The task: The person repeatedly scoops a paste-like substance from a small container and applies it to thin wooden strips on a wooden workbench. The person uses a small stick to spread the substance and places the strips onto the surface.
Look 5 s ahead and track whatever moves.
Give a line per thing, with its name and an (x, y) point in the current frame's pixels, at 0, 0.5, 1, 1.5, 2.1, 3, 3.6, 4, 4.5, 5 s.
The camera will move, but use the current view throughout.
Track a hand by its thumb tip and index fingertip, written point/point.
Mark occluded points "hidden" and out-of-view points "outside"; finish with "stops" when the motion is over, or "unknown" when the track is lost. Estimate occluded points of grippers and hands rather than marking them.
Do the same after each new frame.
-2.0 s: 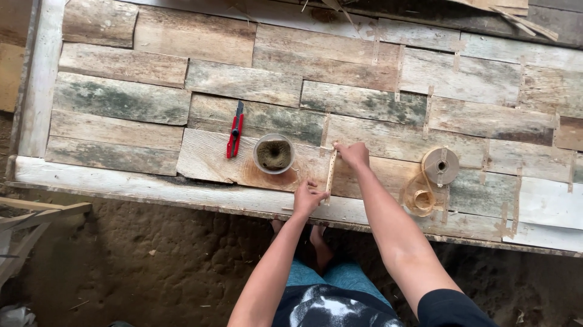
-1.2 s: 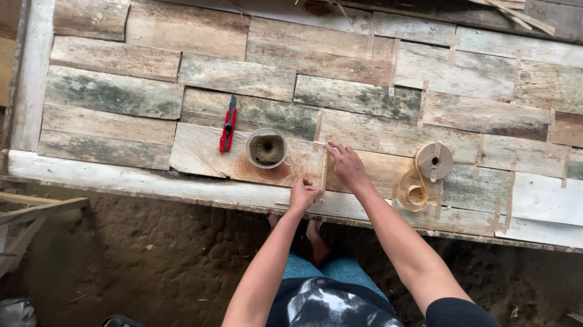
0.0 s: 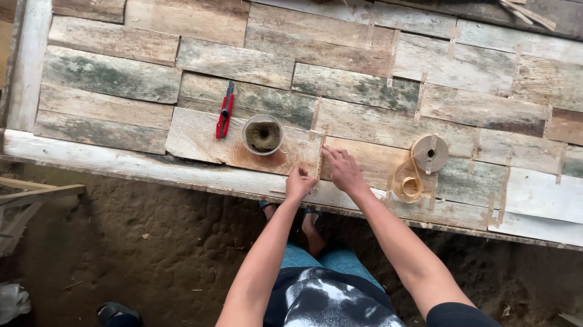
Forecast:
roll of brown paper tape: (430, 153) (430, 153) (430, 153) (430, 153) (430, 153) (432, 153) (401, 144) (360, 142) stops
left hand: (313, 180)/(307, 173) (314, 181)/(307, 174) (312, 182)/(305, 175) (311, 186)/(303, 181) (313, 193)/(304, 186) (312, 198)/(315, 191) (306, 189)/(294, 183) (266, 159)/(263, 151) (247, 138)/(243, 123) (247, 139)/(250, 124)
right hand: (338, 166)/(321, 150) (338, 178)/(318, 160) (335, 183)/(316, 170) (336, 190)/(316, 174) (336, 201)/(314, 182) (411, 169)/(428, 157) (390, 165)/(396, 152) (358, 157)/(358, 151) (363, 174)/(366, 166) (337, 171)/(352, 161)

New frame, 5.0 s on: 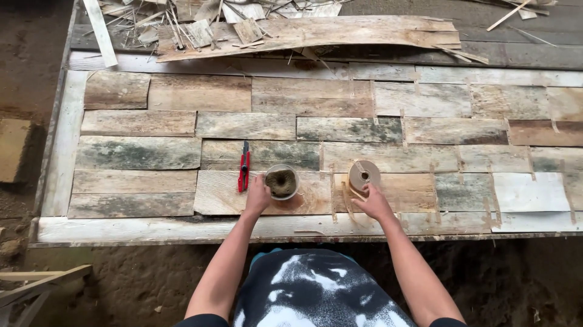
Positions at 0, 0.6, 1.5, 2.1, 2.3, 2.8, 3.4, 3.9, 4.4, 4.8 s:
red utility knife: (244, 167) (244, 167) (244, 167) (244, 167) (239, 164) (238, 158) (221, 147) (218, 152) stops
roll of brown paper tape: (364, 175) (365, 175) (362, 171) (394, 183) stops
left hand: (265, 188)/(265, 175) (265, 188)/(265, 178) (270, 187)/(265, 190) (258, 180)/(259, 180) (256, 183)/(252, 175) (238, 181)/(232, 168) (224, 166)/(219, 157) (253, 183)/(246, 176) (289, 174)/(284, 161) (290, 168)/(283, 152)
right hand: (351, 202)/(361, 192) (350, 207)/(353, 203) (347, 188)/(357, 172) (368, 185)/(379, 186) (348, 178)/(347, 185) (311, 165)/(305, 169) (303, 166)/(300, 170) (308, 162)/(292, 175) (290, 180)/(293, 177) (306, 182)/(306, 180)

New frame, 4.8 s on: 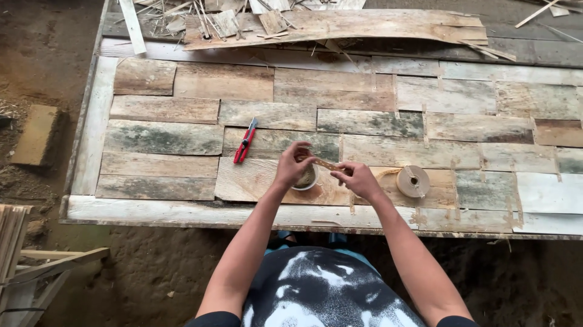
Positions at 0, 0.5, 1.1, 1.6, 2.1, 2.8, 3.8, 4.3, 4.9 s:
left hand: (316, 160)/(310, 144) (301, 155)/(290, 137) (308, 158)/(296, 136) (294, 154)/(281, 135) (308, 165)/(312, 151) (298, 167)/(303, 147) (309, 176)/(319, 157) (307, 170)/(318, 150) (295, 154)/(294, 132)
right hand: (332, 173)/(332, 172) (375, 191)/(377, 197) (317, 168)/(314, 165) (318, 164)/(315, 163) (313, 166)/(312, 163) (318, 169)/(316, 169) (312, 174)/(310, 169) (313, 170)/(310, 167) (355, 142)/(359, 129)

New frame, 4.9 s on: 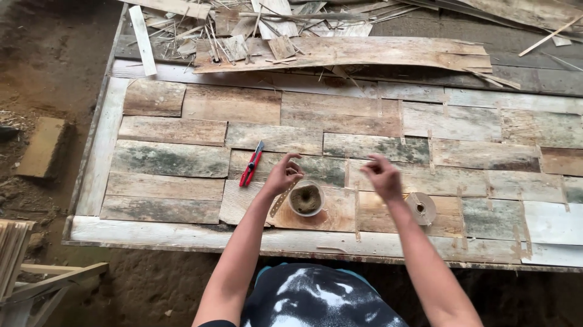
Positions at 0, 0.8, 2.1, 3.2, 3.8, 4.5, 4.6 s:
plastic cup with brown filling: (306, 200) (306, 200) (306, 200) (306, 200) (304, 197) (294, 197) (294, 197)
perforated brown tape strip: (280, 202) (304, 182) (302, 195) (313, 204) (314, 202) (330, 148) (330, 149)
left hand: (302, 179)/(301, 158) (312, 189)/(313, 163) (310, 225)/(308, 195) (303, 217)/(308, 192) (298, 212)/(302, 187) (308, 168)/(312, 168) (310, 157)/(312, 155)
right hand: (362, 170)/(367, 157) (311, 182)/(309, 180) (310, 200)/(312, 204) (315, 204)/(313, 209) (323, 205)/(324, 206) (342, 159)/(343, 161) (340, 156)/(340, 158)

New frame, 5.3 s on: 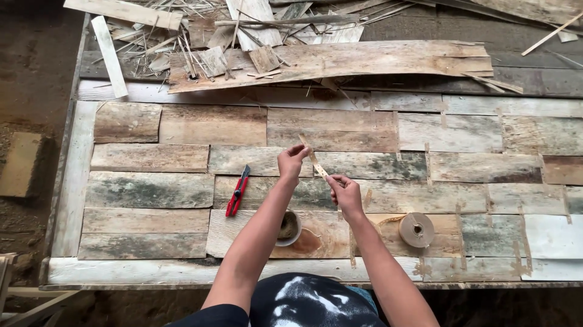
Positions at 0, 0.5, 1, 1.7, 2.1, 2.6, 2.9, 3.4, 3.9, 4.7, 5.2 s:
left hand: (310, 149)/(303, 145) (311, 147)/(298, 138) (315, 154)/(300, 143) (316, 173)/(309, 165) (301, 173)/(304, 160) (302, 180)/(309, 156) (304, 179)/(309, 155) (304, 178)/(309, 155) (304, 174)/(310, 154) (303, 172)/(314, 147) (302, 172)/(312, 146)
right hand: (327, 177)/(327, 178) (330, 176)/(323, 180) (320, 161)/(322, 156) (323, 161)/(321, 162) (320, 159)/(320, 159) (324, 151)/(323, 153) (323, 152)/(322, 156) (317, 157)/(320, 157) stops

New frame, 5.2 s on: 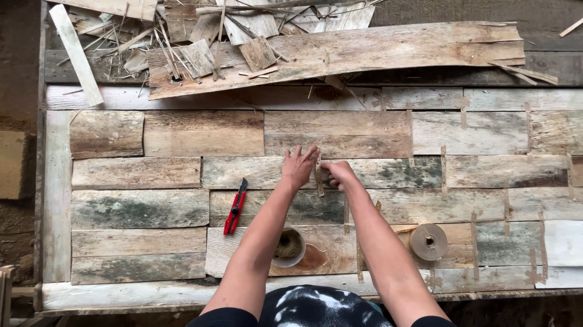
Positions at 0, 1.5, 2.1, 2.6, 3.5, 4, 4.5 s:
left hand: (305, 182)/(316, 153) (303, 178)/(316, 152) (315, 158)/(317, 151) (318, 169)/(318, 150) (320, 191)/(311, 156) (317, 203)/(317, 180) (317, 211)/(319, 194)
right hand: (321, 165)/(323, 170) (319, 181)/(319, 183) (317, 182)/(320, 186) (317, 184)/(320, 186) (312, 189)/(315, 158) (329, 179)/(316, 158) (327, 205)/(319, 203)

